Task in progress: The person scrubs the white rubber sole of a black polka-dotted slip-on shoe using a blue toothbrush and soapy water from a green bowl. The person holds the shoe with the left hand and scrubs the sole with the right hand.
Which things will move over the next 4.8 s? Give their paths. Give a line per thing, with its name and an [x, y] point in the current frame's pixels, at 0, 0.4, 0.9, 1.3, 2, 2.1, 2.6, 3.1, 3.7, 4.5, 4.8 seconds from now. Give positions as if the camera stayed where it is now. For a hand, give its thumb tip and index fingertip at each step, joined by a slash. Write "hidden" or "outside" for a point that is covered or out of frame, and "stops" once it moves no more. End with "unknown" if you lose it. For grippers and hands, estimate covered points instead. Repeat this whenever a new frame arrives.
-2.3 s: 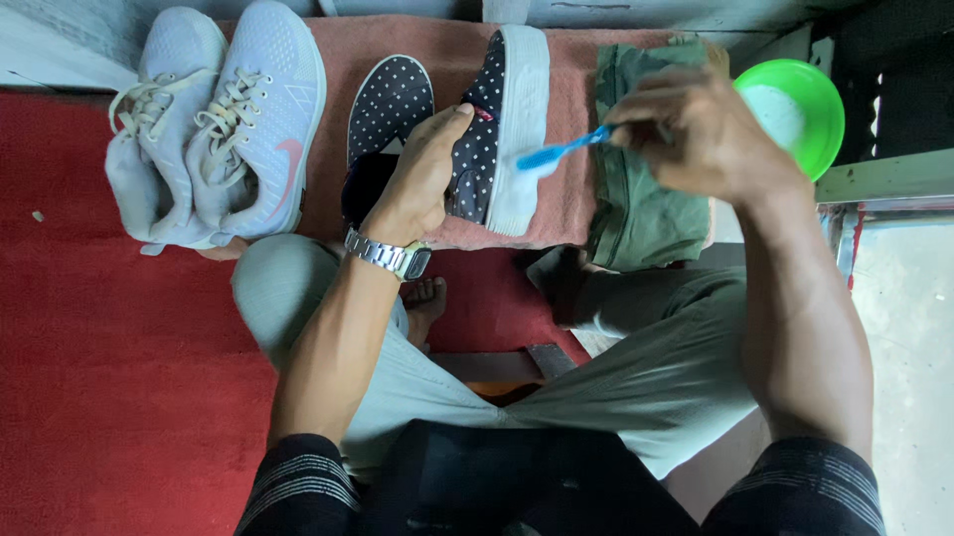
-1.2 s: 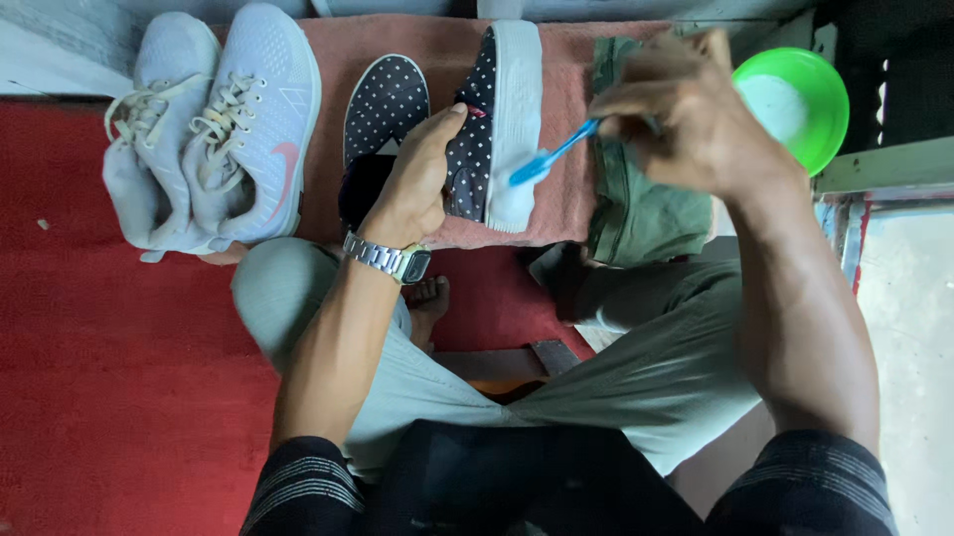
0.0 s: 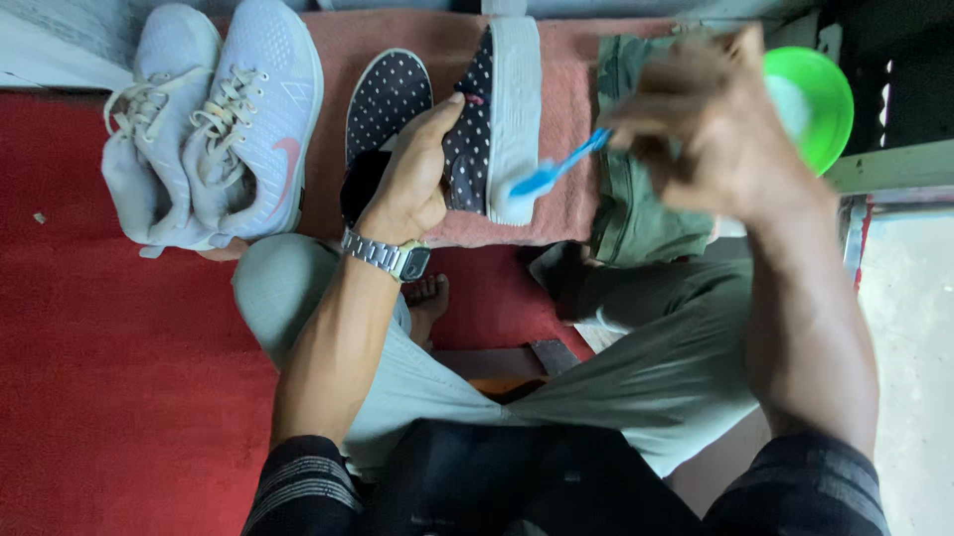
blue toothbrush: [572, 159] [554, 186] [565, 187] [572, 171] [581, 161] [584, 157] [573, 173] [583, 161] [581, 142] [571, 165] [568, 158]
right hand: [658, 146]/[621, 144] [624, 166]/[584, 164] [639, 170]/[604, 160] [635, 147]/[616, 144] [647, 135]/[624, 128] [651, 130]/[627, 122] [643, 155]/[614, 143] [662, 147]/[624, 139] [635, 123]/[615, 114] [608, 158]/[593, 153] [628, 152]/[598, 145]

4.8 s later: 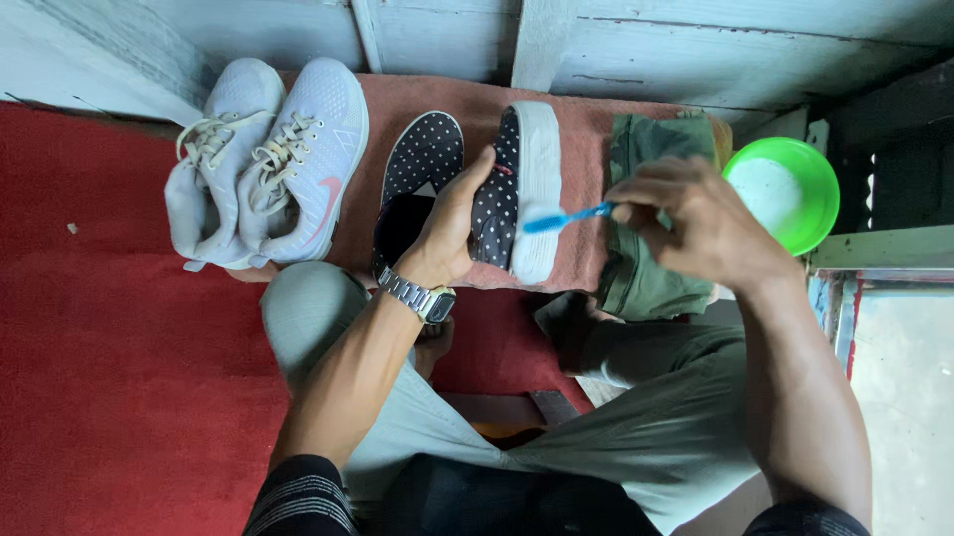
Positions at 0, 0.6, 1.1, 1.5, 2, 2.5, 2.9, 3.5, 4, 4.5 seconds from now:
black polka-dot slip-on shoe: [517, 192] [515, 198] [523, 211] stops
blue toothbrush: [583, 214] [584, 206] [580, 216] [578, 202] [580, 180] [590, 156] [580, 162] [578, 133] [578, 117] [579, 135]
left hand: [495, 153]/[516, 159] [503, 186]/[509, 191] [510, 200]/[512, 206] [514, 202]/[508, 215] [509, 161]/[518, 179] [483, 178]/[506, 179] [473, 173]/[486, 178] [474, 175]/[504, 184] [492, 144]/[498, 173] [479, 157]/[480, 175]
right hand: [636, 214]/[610, 206] [623, 204]/[608, 206] [604, 206]/[598, 212] [606, 192]/[595, 198] [610, 177]/[599, 180] [644, 162]/[612, 160] [622, 165]/[597, 160] [618, 139]/[601, 145] [634, 123]/[599, 114] [617, 135]/[596, 125]

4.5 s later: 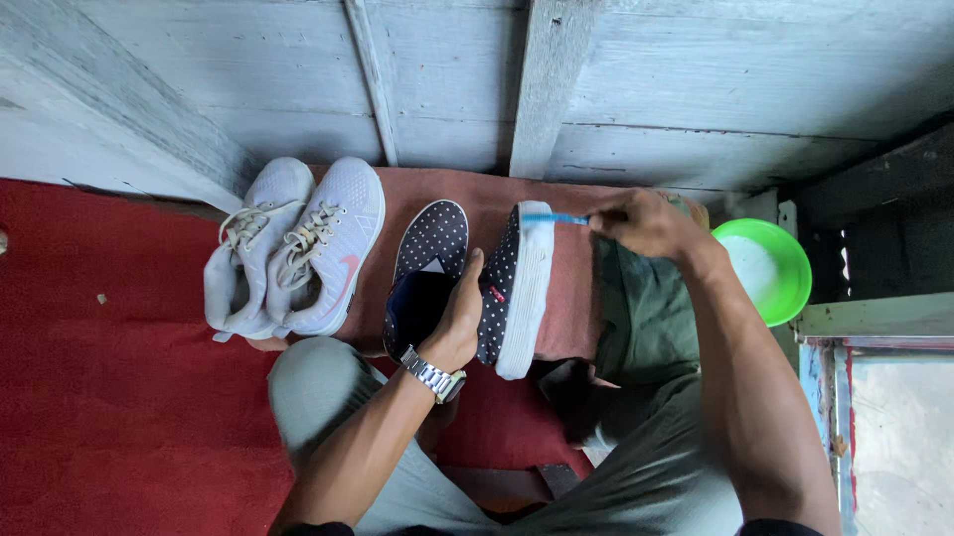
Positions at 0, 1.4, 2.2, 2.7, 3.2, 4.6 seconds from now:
blue toothbrush: [569, 219] [558, 214] [573, 201] [577, 235] [566, 197] [561, 196]
left hand: [480, 240]/[482, 253] [492, 241]/[502, 258] [477, 247]/[478, 259] [492, 240]/[499, 256] stops
right hand: [603, 219]/[584, 210] [593, 209]/[571, 204] [603, 204]/[598, 218] [606, 253]/[592, 253] [607, 198]/[585, 185] [599, 197]/[584, 188]

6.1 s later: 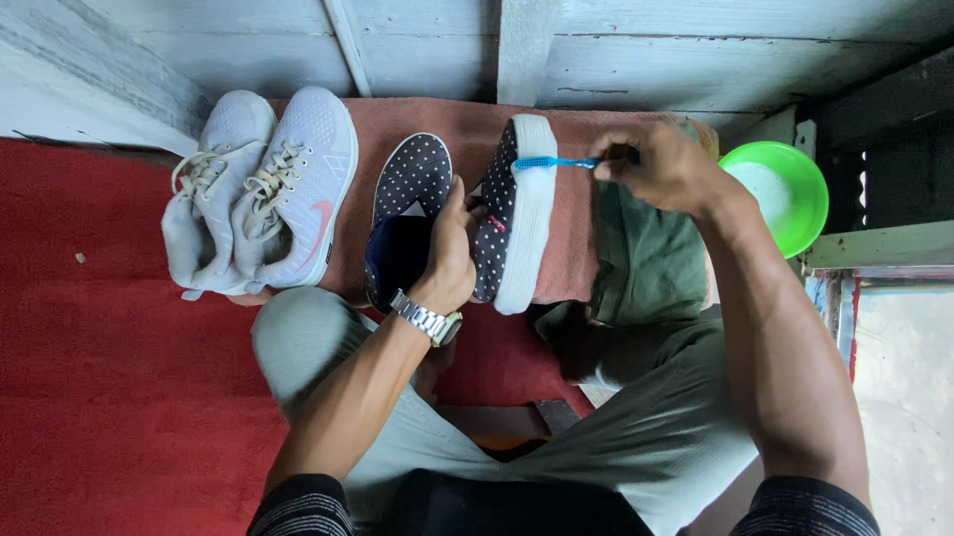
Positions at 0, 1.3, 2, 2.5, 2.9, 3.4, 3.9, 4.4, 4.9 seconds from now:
blue toothbrush: [569, 162] [574, 178] [567, 191] [568, 204] [577, 184] [563, 212] [573, 196] [555, 229] [569, 215]
left hand: [460, 162]/[488, 193] [468, 168]/[497, 195] [456, 177]/[468, 190] [470, 175]/[484, 187] [495, 195]/[499, 203] [475, 205]/[481, 220] [479, 205]/[484, 226] [488, 208]/[485, 224] [488, 206]/[484, 219]
right hand: [595, 168]/[589, 164] [603, 185]/[598, 181] [594, 190]/[590, 192] [597, 198]/[592, 199] [612, 185]/[604, 182] [594, 212]/[605, 213] [602, 199]/[601, 195] [591, 227]/[574, 230] [605, 210]/[587, 207]

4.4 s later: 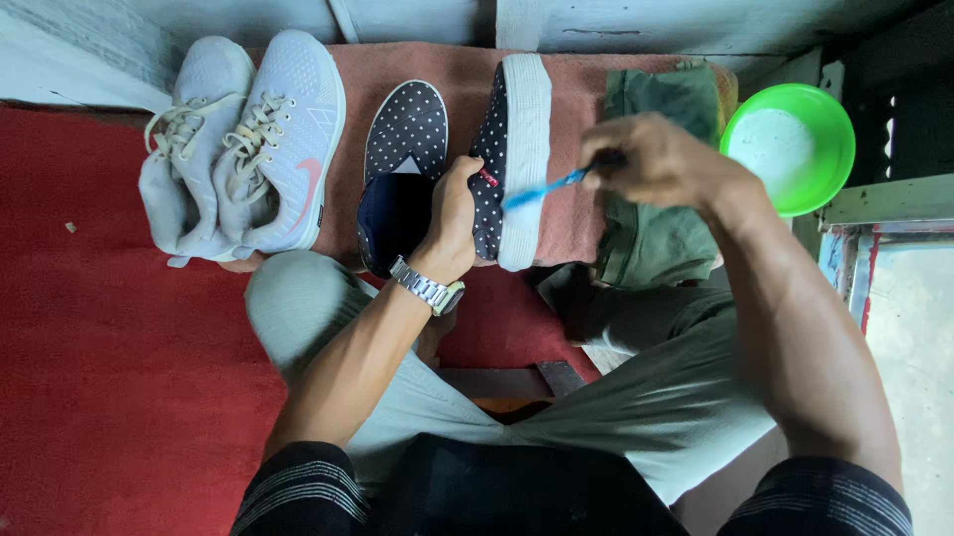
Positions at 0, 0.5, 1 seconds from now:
blue toothbrush: [559, 183] [574, 167] [566, 180]
right hand: [598, 180]/[579, 183] [613, 161]/[593, 158] [606, 175]/[595, 180]

